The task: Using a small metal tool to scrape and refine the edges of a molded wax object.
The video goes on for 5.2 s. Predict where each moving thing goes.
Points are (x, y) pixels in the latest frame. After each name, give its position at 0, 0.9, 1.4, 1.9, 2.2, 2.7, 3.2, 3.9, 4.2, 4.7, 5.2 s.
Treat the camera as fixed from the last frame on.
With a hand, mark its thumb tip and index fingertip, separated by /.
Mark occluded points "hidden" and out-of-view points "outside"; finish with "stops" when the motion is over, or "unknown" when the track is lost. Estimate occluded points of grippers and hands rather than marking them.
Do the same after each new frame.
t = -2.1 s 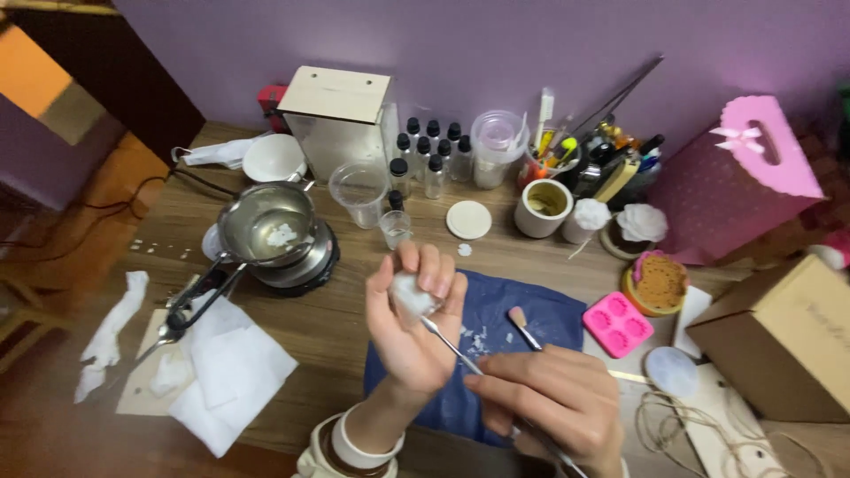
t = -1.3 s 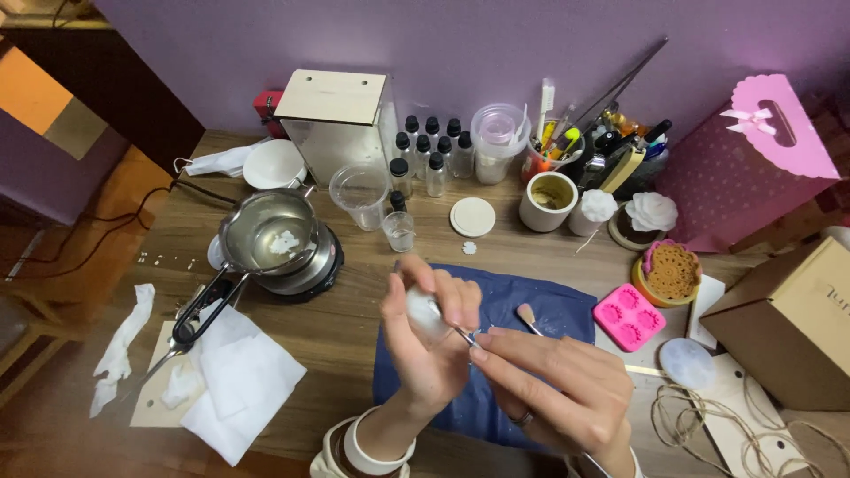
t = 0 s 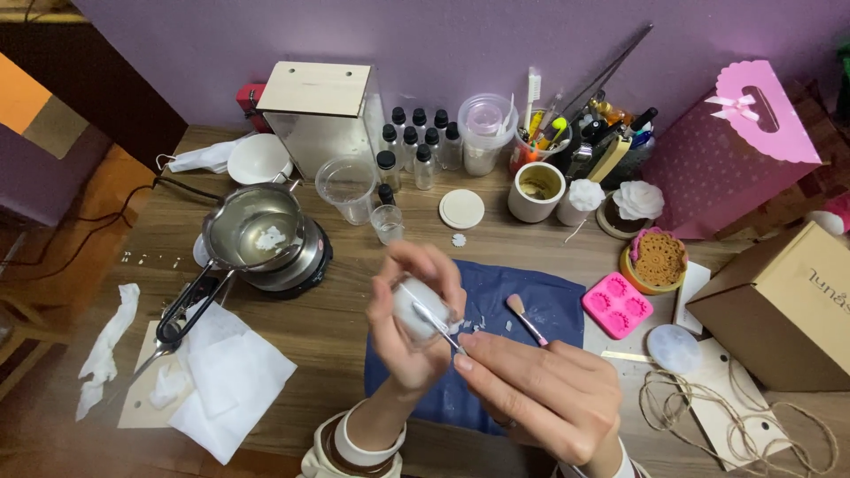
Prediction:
small glass cup with white wax: (421, 311) (422, 312) (415, 309) (406, 308) (401, 310) (403, 314) (398, 301) (410, 287) (408, 296) (400, 312) (393, 330)
slim metal spatula tool: (486, 376) (492, 379) (480, 376) (470, 384) (470, 384) (472, 379) (474, 390) (490, 373) (495, 375) (487, 389) (485, 388)
left hand: (376, 280)/(427, 282) (370, 279)/(435, 297) (366, 271)/(428, 296) (361, 267)/(412, 299) (355, 267)/(407, 299) (363, 270)/(413, 306) (358, 257)/(403, 288) (389, 239)/(406, 262) (387, 247)/(406, 276) (368, 263)/(394, 294) (359, 278)/(391, 313)
right hand: (480, 383)/(458, 359) (487, 386)/(466, 361) (474, 380)/(453, 355) (478, 392)/(441, 364) (477, 388)/(445, 365) (461, 380)/(444, 361) (464, 393)/(444, 369) (475, 376)/(456, 345) (480, 378)/(458, 346) (473, 395)/(453, 371) (476, 395)/(453, 376)

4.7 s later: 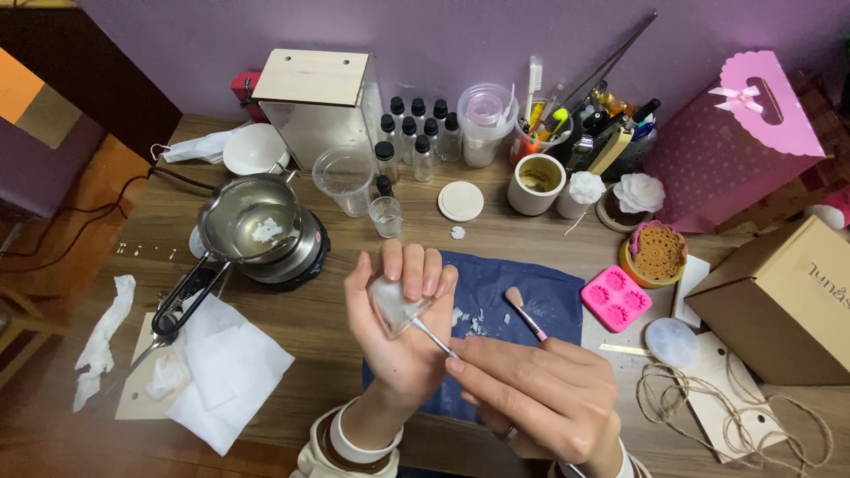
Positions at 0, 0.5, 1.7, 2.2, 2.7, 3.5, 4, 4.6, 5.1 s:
small glass cup with white wax: (397, 304) (390, 322) (392, 335) (386, 338) (387, 344) (374, 338) (387, 346) (399, 312) (391, 319)
slim metal spatula tool: (485, 382) (483, 381) (469, 377) (464, 385) (463, 387) (459, 388) (469, 384) (467, 379) (462, 377)
left hand: (365, 254)/(391, 286) (355, 270)/(388, 305) (355, 286)/(392, 320) (339, 292)/(387, 321) (348, 292)/(386, 325) (340, 289)/(376, 324) (357, 306)/(383, 329) (322, 261)/(383, 289) (317, 259)/(377, 298)
right hand: (470, 387)/(451, 364) (474, 388)/(450, 369) (464, 388)/(442, 368) (455, 392)/(437, 372) (450, 395)/(436, 376) (454, 402)/(439, 384) (465, 400)/(440, 377) (477, 382)/(441, 360) (456, 384)/(437, 364)

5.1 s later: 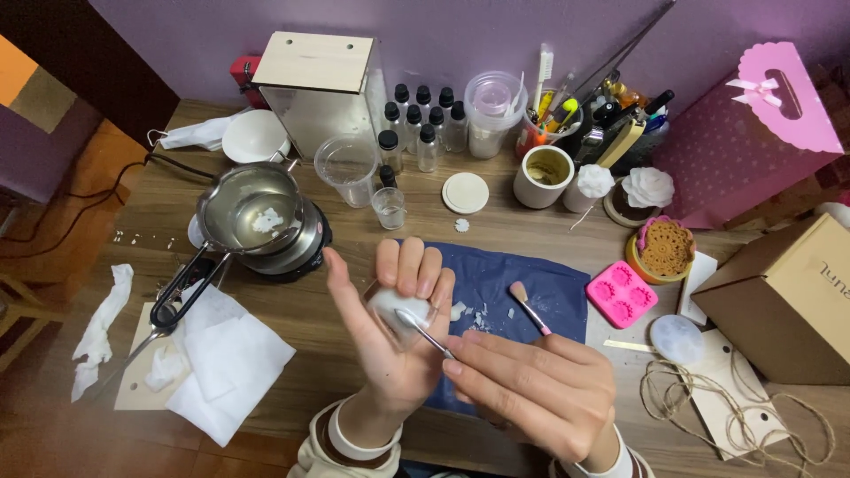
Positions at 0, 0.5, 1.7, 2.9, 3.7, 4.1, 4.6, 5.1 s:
slim metal spatula tool: (474, 376) (473, 378) (475, 378) (474, 384) (473, 390) (471, 388) (475, 397) (469, 397)
left hand: (324, 251)/(386, 292) (323, 247)/(375, 290) (353, 232)/(389, 290) (372, 248)/(396, 293) (368, 270)/(398, 302) (366, 269)/(393, 300) (356, 271)/(385, 303) (350, 270)/(379, 302)
right hand: (469, 383)/(448, 363) (461, 391)/(442, 366) (460, 386)/(442, 361) (460, 386)/(442, 363) (456, 393)/(440, 368) (455, 396)/(437, 368) (473, 419)/(433, 377) (468, 421)/(431, 380)

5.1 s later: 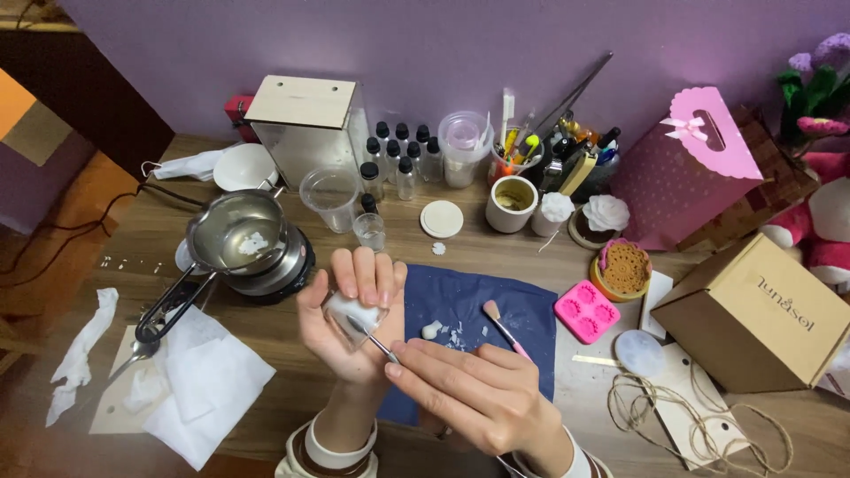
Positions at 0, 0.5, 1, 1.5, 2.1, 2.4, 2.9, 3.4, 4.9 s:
small glass cup with white wax: (352, 317) (352, 330) (362, 330) (360, 334) (362, 325) (355, 326) (350, 332) (335, 329) (371, 296)
slim metal spatula tool: (422, 381) (421, 388) (420, 387) (419, 386) (421, 383) (421, 384) (424, 385) (413, 393) (433, 361)
left hand: (322, 274)/(347, 303) (322, 287)/(349, 314) (336, 286)/(357, 312) (331, 289)/(356, 315) (332, 284)/(357, 311) (323, 285)/(350, 312) (321, 288)/(346, 315) (303, 288)/(332, 315) (326, 267)/(388, 285)
right hand: (420, 401)/(391, 368) (423, 400)/(388, 372) (418, 409)/(392, 369) (421, 399)/(387, 370) (417, 418)/(392, 372) (425, 398)/(392, 367) (421, 390)/(393, 371) (419, 418)/(389, 384) (441, 367)/(409, 351)

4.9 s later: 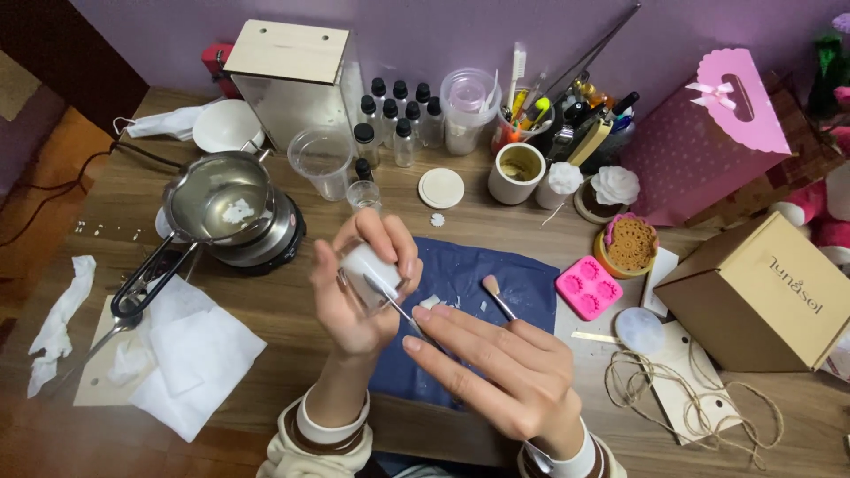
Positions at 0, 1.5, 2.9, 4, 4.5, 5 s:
small glass cup with white wax: (369, 276) (356, 267) (351, 289) (345, 295) (337, 292) (319, 289)
slim metal spatula tool: (438, 349) (432, 351) (415, 365) (429, 377) (431, 363) (410, 363)
left hand: (317, 243)/(388, 263) (296, 230)/(368, 254) (306, 247)/(364, 272) (304, 254)/(356, 283) (296, 256)/(347, 281) (280, 252)/(333, 279)
right hand: (447, 357)/(412, 337) (433, 357)/(404, 338) (412, 382)/(382, 355) (421, 374)/(391, 349) (416, 356)/(388, 347) (406, 363)/(378, 351)

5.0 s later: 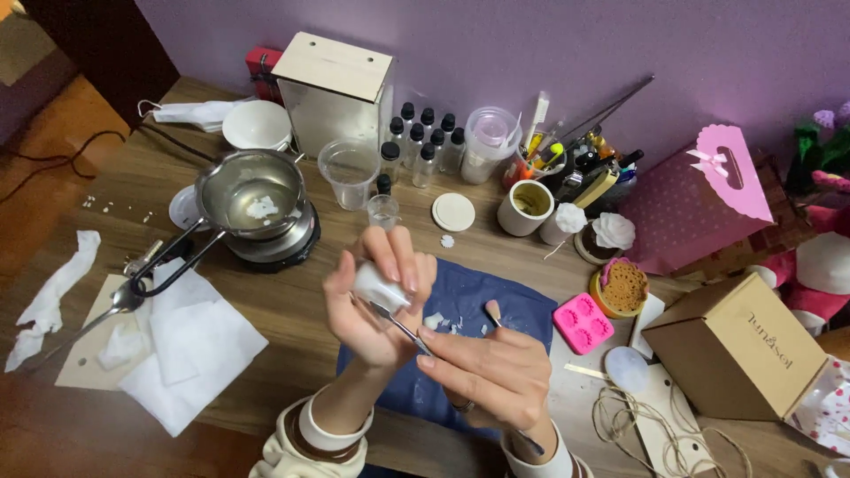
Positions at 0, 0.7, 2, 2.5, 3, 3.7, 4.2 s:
small glass cup with white wax: (380, 293) (392, 303) (381, 323) (375, 329) (385, 327) (385, 327) (391, 318)
slim metal spatula tool: (453, 373) (444, 376) (463, 392) (456, 397) (454, 390) (451, 393) (463, 400)
left hand: (351, 255)/(392, 286) (362, 266)/(401, 289) (343, 286)/(391, 314) (336, 292)/(386, 322) (352, 289)/(396, 318) (352, 285)/(396, 320) (343, 309)/(401, 280)
right hand: (451, 373)/(420, 359) (439, 378)/(416, 353) (479, 402)/(436, 381) (475, 430)/(433, 390) (458, 394)/(432, 381) (458, 398)/(429, 384) (469, 410)/(437, 385)

